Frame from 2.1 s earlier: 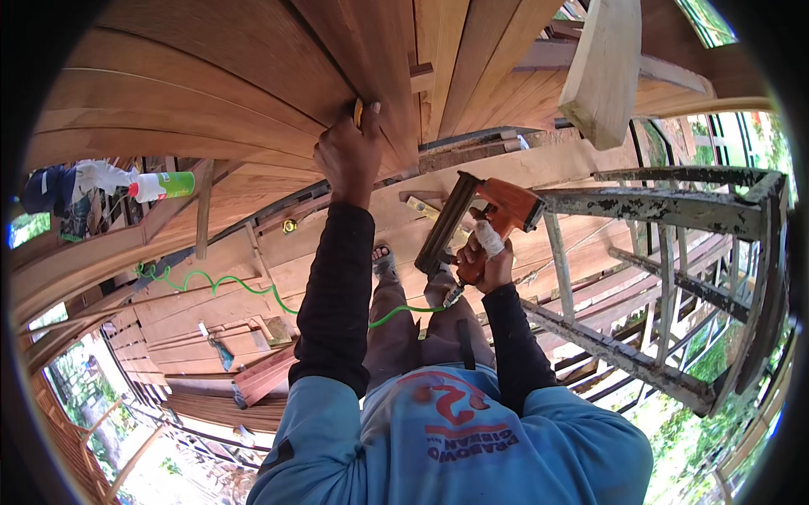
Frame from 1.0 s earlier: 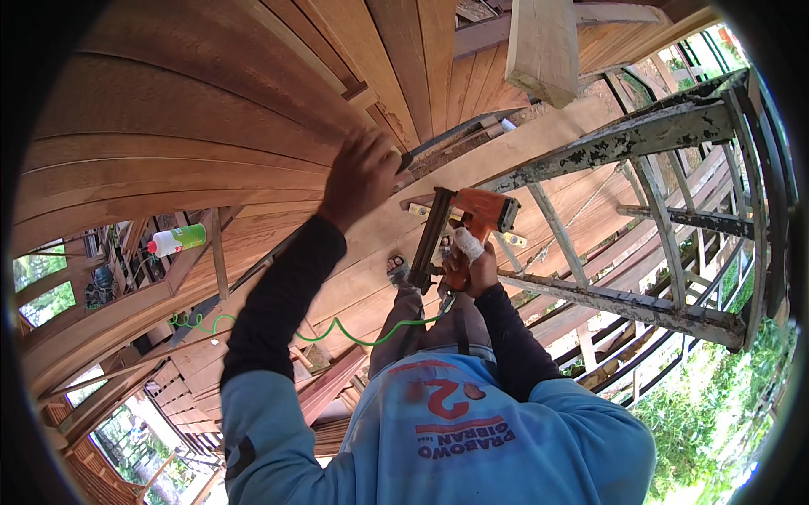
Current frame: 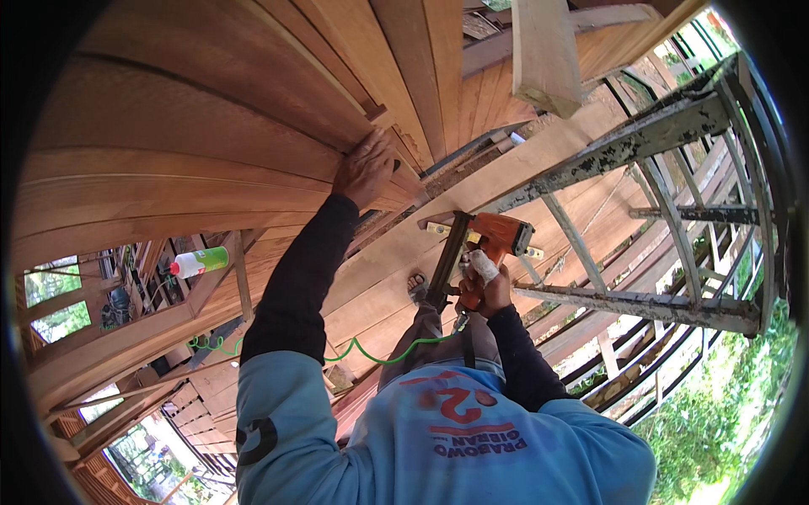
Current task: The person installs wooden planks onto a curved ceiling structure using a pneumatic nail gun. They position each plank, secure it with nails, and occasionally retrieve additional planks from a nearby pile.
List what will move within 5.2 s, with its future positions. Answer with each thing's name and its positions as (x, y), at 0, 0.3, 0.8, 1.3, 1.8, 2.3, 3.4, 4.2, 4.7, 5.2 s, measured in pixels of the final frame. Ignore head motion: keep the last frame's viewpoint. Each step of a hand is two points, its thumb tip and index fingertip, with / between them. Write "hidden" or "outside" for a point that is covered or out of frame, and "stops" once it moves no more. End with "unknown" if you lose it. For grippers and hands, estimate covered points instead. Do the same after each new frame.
orange pneumatic nail gun: (483, 252) (483, 245) (476, 245) (467, 229) (459, 233) (464, 239) (474, 242) (467, 239) (473, 240) (471, 256)
small yellow-orange tape measure: hidden hidden hidden (366, 263) (362, 272) (362, 280) (372, 292) (362, 248) (359, 270) (364, 284)
green coiled air hose: (348, 345) (351, 344) (342, 366) (256, 354) (258, 353) (279, 360) (283, 358) (282, 352) (280, 357) (278, 366)
left hand: (387, 161)/(388, 149) (392, 162)/(392, 149) (401, 184)/(392, 179) (378, 260)/(372, 256) (373, 269)/(370, 264) (371, 278)/(367, 266) (351, 284)/(365, 271) (370, 250)/(368, 231) (367, 268)/(368, 261) (368, 281)/(370, 274)
right hand: (480, 256)/(473, 252) (481, 250)/(476, 251) (473, 253)/(471, 256) (458, 228)/(457, 226) (450, 224)/(443, 225) (458, 223)/(450, 225) (466, 230)/(454, 239) (456, 221)/(450, 225) (463, 227)/(448, 238) (458, 229)/(461, 244)

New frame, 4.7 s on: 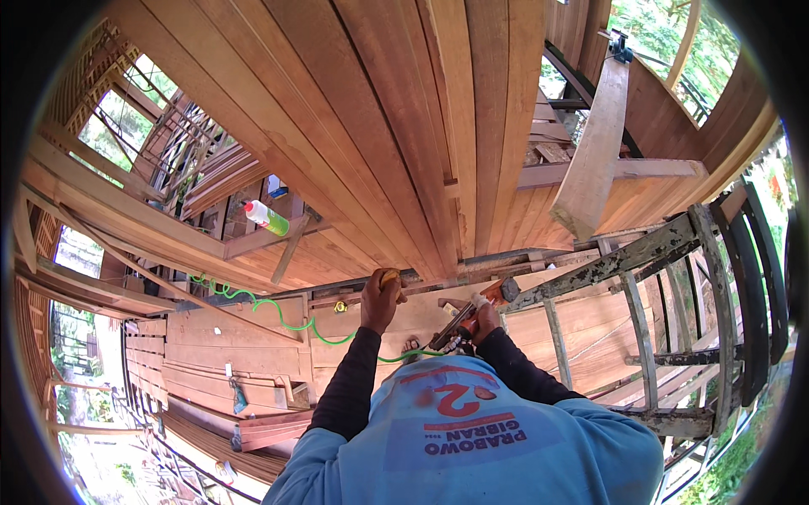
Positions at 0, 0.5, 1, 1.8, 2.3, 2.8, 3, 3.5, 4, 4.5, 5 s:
orange pneumatic nail gun: (478, 311) (471, 317) (453, 319) (412, 324) (408, 324) (413, 318) (414, 318) (397, 329) (391, 340) (371, 334) (376, 335)
small yellow-orange tape measure: (389, 278) (383, 292) (351, 292) (321, 298) (297, 298) (261, 300) (255, 301) (252, 256) (260, 243) stops
green coiled air hose: (284, 318) (279, 322) (268, 319) (247, 315) (247, 309) (251, 311) (250, 311) (242, 303) (239, 297) (231, 294) (232, 294)
left hand: (396, 278)/(399, 275) (391, 289)/(394, 287) (364, 291)/(368, 290) (337, 295)/(342, 294) (309, 290)/(317, 289) (271, 292)/(279, 287) (260, 294)/(267, 290) (260, 250)/(260, 252) (269, 242)/(268, 241) stops
right hand: (474, 298)/(460, 301) (470, 293)/(468, 304) (456, 300)/(440, 302) (415, 304)/(411, 313) (408, 301)/(407, 311) (406, 301)/(395, 305) (408, 300)/(402, 304) (397, 310)/(394, 318) (389, 325)/(387, 329) (373, 318)/(368, 322) (377, 318)/(373, 322)

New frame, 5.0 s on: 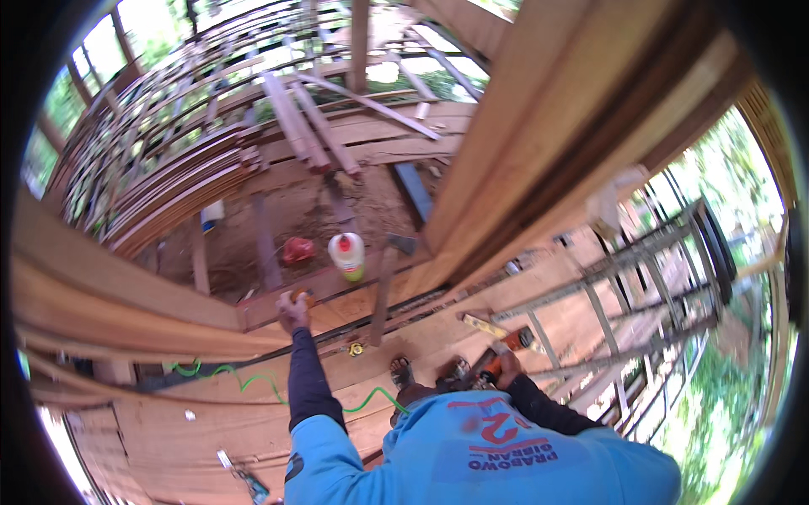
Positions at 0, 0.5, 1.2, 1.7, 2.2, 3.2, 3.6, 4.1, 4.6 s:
orange pneumatic nail gun: (498, 357) (491, 357) (490, 341) (515, 334) (522, 348) (522, 365) (518, 368) (516, 368) (518, 378)
reddish-brown wooden plank: (619, 158) (619, 158) (619, 158) (619, 158) (582, 130) (561, 156) (574, 130) (638, 165) (719, 227)
green coiled air hose: (262, 379) (263, 376) (287, 384) (308, 391) (412, 398) (414, 399) (408, 396) (400, 394) (394, 393)
left hand: (301, 294)/(289, 293) (296, 295)/(281, 292) (286, 303)/(278, 302) (524, 279)/(521, 271) (577, 192)/(577, 184) (557, 205)/(558, 191) (564, 216)/(557, 206) (599, 277)/(597, 260) (661, 311)/(667, 292)
right hand: (492, 342)/(487, 347) (488, 343)/(485, 348) (481, 331)/(480, 338) (509, 325)/(506, 329) (520, 337)/(516, 342) (523, 358)/(516, 356) (522, 354)/(516, 352) (516, 354)/(512, 358) (517, 363)/(511, 363)

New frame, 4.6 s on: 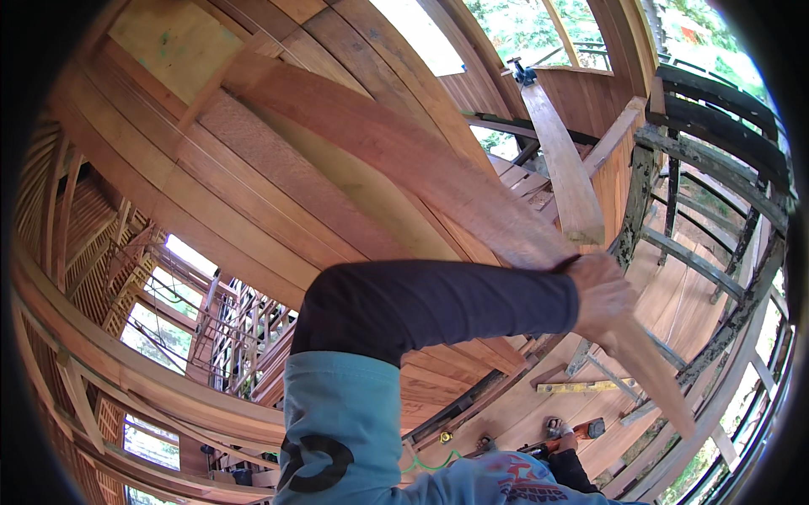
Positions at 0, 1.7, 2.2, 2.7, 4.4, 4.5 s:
orange pneumatic nail gun: (569, 437) (551, 434) (531, 441) (527, 435) (564, 408) (565, 407)
reddish-brown wooden plank: (474, 202) (390, 327) (326, 347) (286, 359) (364, 278) (364, 278)
green coiled air hose: (420, 463) (390, 456) (377, 467) (366, 468) (380, 456) (381, 455)
left hand: (605, 343)/(609, 307) (340, 317)/(373, 286) unknown
right hand: (563, 422)/(559, 422) (563, 412)/(562, 416) (521, 424)/(522, 427) (514, 425)/(515, 430) (547, 404)/(549, 412) (546, 404)/(549, 411)

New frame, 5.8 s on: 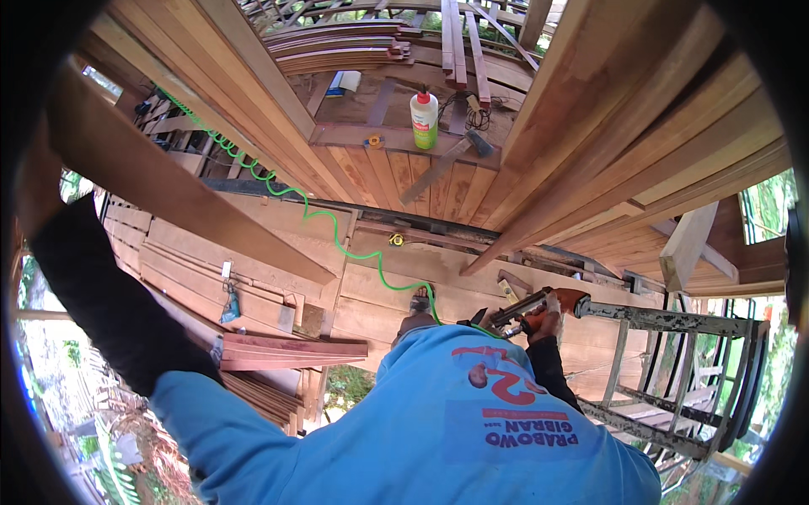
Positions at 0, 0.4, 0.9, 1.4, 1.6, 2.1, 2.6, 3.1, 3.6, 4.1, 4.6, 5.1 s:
orange pneumatic nail gun: (541, 311) (561, 304) (549, 306) (540, 319) (558, 324) (558, 325) (561, 324) (550, 325) (546, 343) (548, 341) (542, 349) (540, 343)
light brown wooden plank: hidden hidden hidden (728, 89) (743, 101) (686, 79) (666, 79) (658, 66) (657, 199) (636, 172) (612, 262) (624, 200)
green coiled air hose: (335, 227) (369, 237) (411, 261) (374, 260) (408, 248) (360, 227) (361, 226) (352, 226) (438, 295) (440, 290) (433, 289) (415, 286)
right hand: (554, 294)/(545, 302) (567, 292)/(561, 295) (551, 290)/(544, 291) (548, 301)/(542, 299) (558, 307)/(551, 310) (555, 313)/(550, 315) (558, 312)/(551, 315) (559, 313)/(553, 315) (550, 329)/(545, 331) (551, 329)/(546, 331) (545, 332)/(541, 334) (542, 328)/(537, 328)

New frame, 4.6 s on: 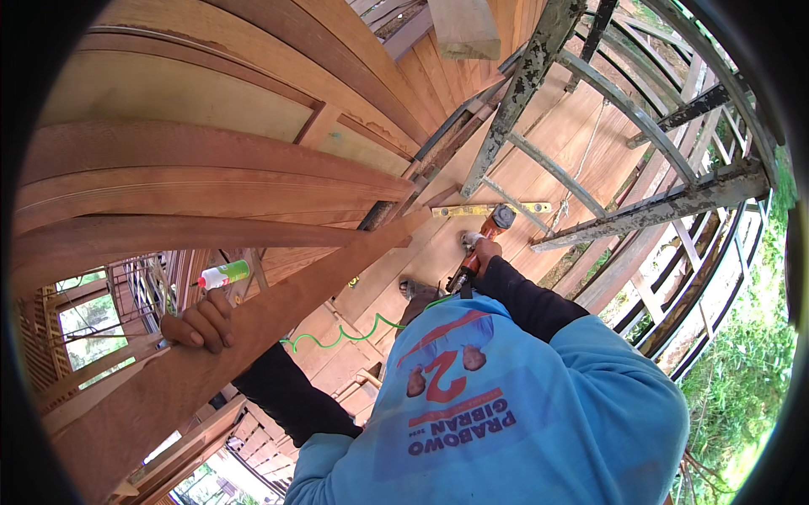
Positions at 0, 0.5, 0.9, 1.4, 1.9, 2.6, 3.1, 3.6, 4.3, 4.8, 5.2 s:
orange pneumatic nail gun: (483, 246) (481, 240) (479, 240) (477, 232) (476, 228) (476, 239) (478, 239) (485, 240) (371, 169) (269, 141) (266, 145)
light brown wooden plank: (247, 328) (168, 376) (127, 362) (103, 312) (107, 218) (193, 231) (195, 203) (197, 157) (108, 92) (77, 115) (75, 128)
green coiled air hose: (344, 333) (349, 333) (290, 359) (280, 346) (277, 349) (343, 333) (342, 332) (347, 331) (308, 330) (257, 323) (246, 336)
left hand: (177, 353)/(198, 343) (165, 350)/(191, 315) (168, 354)/(171, 281) (173, 314)/(167, 261) (168, 224)/(162, 219) (160, 230)/(133, 231) (76, 202)/(92, 186) (130, 141)/(127, 148) (122, 102)/(109, 116) unknown
right hand: (468, 234)/(468, 238) (466, 230)/(464, 234) (464, 228)/(463, 235) (463, 224)/(465, 231) (461, 224)/(464, 228) (463, 230)/(465, 238) (467, 230)/(467, 237) (472, 230)/(471, 234) (369, 183)/(364, 173) (265, 175)/(265, 156) (261, 181)/(258, 158)

